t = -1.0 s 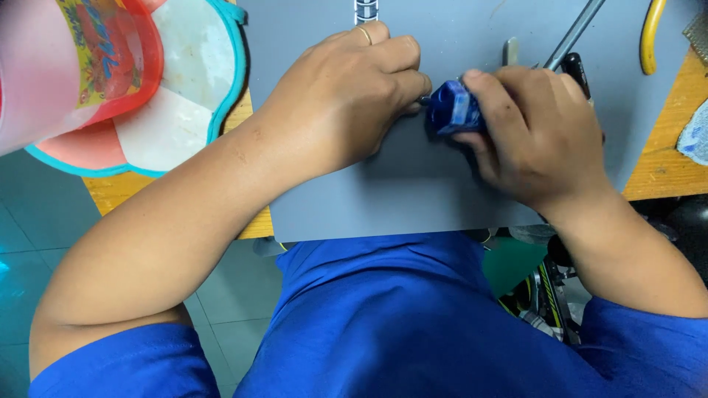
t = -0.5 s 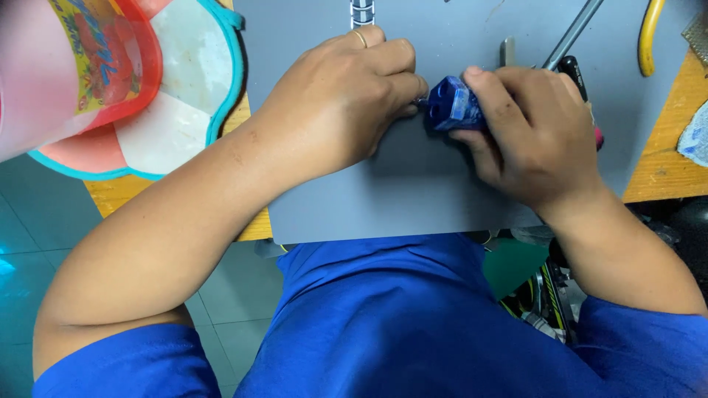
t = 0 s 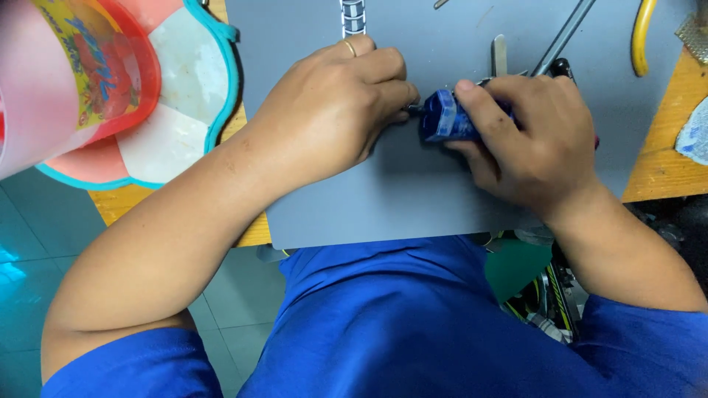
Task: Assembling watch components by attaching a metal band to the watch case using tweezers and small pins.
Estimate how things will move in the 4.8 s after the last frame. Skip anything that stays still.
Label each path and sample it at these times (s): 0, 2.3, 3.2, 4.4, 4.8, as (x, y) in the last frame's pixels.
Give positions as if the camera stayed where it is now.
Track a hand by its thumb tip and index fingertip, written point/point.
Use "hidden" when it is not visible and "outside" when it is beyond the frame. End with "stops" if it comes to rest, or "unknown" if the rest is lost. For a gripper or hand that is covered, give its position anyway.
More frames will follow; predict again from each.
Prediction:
blue hexagonal plastic block: (450, 116) (670, 69) stops
metal link watch band: (413, 109) (416, 89) (411, 88) stops
left hand: (406, 107)/(395, 113) (403, 94)/(417, 82) stops

